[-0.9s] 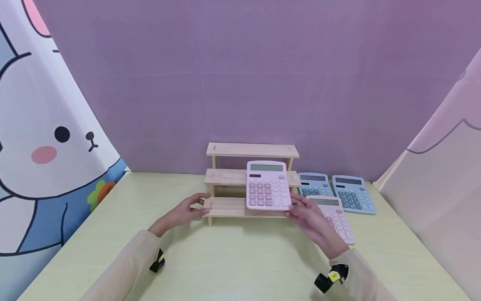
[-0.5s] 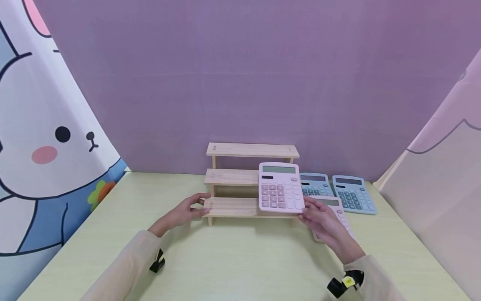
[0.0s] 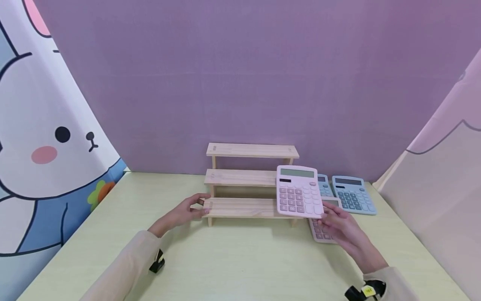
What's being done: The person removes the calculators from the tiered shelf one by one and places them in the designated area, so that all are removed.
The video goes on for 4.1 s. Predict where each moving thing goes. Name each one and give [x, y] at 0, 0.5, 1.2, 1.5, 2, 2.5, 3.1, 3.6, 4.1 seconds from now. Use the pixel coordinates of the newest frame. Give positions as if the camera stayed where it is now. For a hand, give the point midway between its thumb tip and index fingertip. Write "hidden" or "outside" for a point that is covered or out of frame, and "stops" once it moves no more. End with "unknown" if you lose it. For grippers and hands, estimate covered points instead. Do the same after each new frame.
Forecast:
pink calculator: [299, 191] [318, 198] [336, 210] [346, 213] [361, 217] [371, 222] [377, 224] [375, 225] [373, 225]
right hand: [320, 210] [342, 218] [362, 231] [372, 234] [388, 239] [401, 244] [408, 245] [406, 244] [405, 242]

